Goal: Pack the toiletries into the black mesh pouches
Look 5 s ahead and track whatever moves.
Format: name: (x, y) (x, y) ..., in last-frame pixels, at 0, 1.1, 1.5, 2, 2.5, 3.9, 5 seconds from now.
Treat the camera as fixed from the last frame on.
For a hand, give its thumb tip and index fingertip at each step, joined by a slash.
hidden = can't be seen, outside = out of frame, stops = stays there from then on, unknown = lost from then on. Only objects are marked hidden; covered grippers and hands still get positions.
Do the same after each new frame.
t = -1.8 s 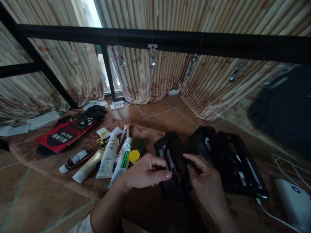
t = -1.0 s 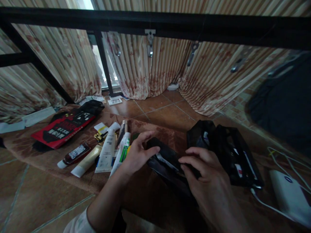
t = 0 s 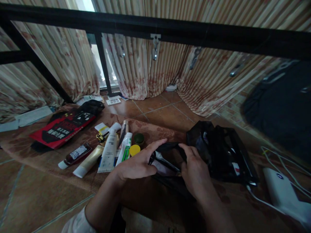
left hand: (155, 170)/(168, 141) (157, 176)/(172, 146) (157, 174)/(170, 151) (159, 172)/(171, 146) (162, 160)/(165, 159) (157, 163)/(169, 149) (163, 155)/(166, 142)
right hand: (188, 161)/(178, 145) (189, 151)/(186, 148) (182, 152)/(181, 149) (176, 178)/(169, 156) (174, 183)/(169, 162) (172, 179)/(172, 146) (178, 167)/(173, 150)

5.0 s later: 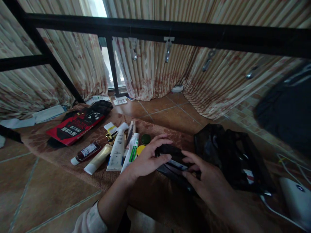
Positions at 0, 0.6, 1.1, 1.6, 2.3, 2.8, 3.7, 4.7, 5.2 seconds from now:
black mesh pouch: (176, 166) (177, 164) (177, 162) (175, 162) (176, 164) (177, 165) (182, 169) (173, 168) (173, 168)
left hand: (171, 157)/(175, 144) (169, 151)/(171, 142) (171, 152)/(171, 142) (169, 153)/(172, 143) (161, 163)/(177, 146) (161, 164)/(178, 145) (182, 191)/(188, 201) (133, 138)/(137, 135) (136, 144)/(135, 136)
right hand: (186, 170)/(181, 153) (199, 152)/(194, 145) (191, 155)/(190, 149) (188, 157)/(186, 150) (192, 156)/(186, 150) (194, 156)/(187, 149) (200, 156)/(194, 150) (192, 157)/(193, 153) unknown

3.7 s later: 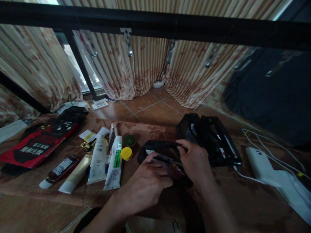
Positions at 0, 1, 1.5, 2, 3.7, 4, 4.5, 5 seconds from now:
black mesh pouch: (166, 162) (157, 164) (157, 164) (157, 164) (165, 172) (161, 170) (163, 170) (164, 169)
green and white toothpaste tube: (115, 163) (115, 163) (115, 163) (108, 179) (177, 169) (156, 158) (161, 156) (164, 157)
left hand: (167, 184)/(173, 192) (113, 143)/(118, 138) (119, 148)/(117, 140) (123, 154)/(120, 147) (150, 151)/(145, 136) (145, 154)/(145, 136) stops
right hand: (181, 146)/(176, 142) (174, 149)/(175, 145) unknown

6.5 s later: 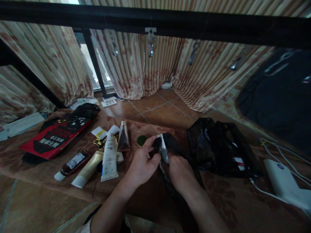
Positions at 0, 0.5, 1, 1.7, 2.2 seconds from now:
black mesh pouch: (175, 170) (173, 170) (177, 173) (176, 178) (175, 180)
green and white toothpaste tube: (164, 151) (162, 156) (162, 157) hidden hidden
left hand: (157, 155)/(159, 138) (151, 150)/(150, 137) (153, 151)/(154, 136) (154, 155)/(158, 141) (154, 158)/(160, 143)
right hand: (167, 162)/(165, 164) (171, 170)/(168, 172) (169, 167)/(166, 156) (185, 180)/(176, 174) (180, 180)/(176, 180)

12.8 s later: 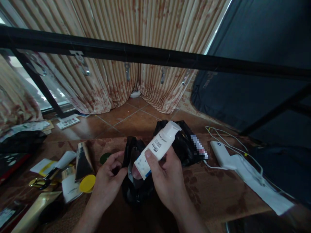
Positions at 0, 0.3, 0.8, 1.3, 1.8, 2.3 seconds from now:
large white tube: (156, 150) (157, 149) (160, 149) (149, 159) (127, 191) (127, 164)
left hand: (128, 166)/(125, 153) (128, 165)/(124, 154) (129, 163)/(124, 153) (120, 161)/(121, 152) (107, 168)/(117, 154) (97, 163)/(101, 148)
right hand: (148, 152)/(151, 149) (150, 151)/(151, 145) (153, 152)/(155, 145) (144, 156)/(146, 148) (119, 185)/(119, 174) (142, 176)/(146, 154)

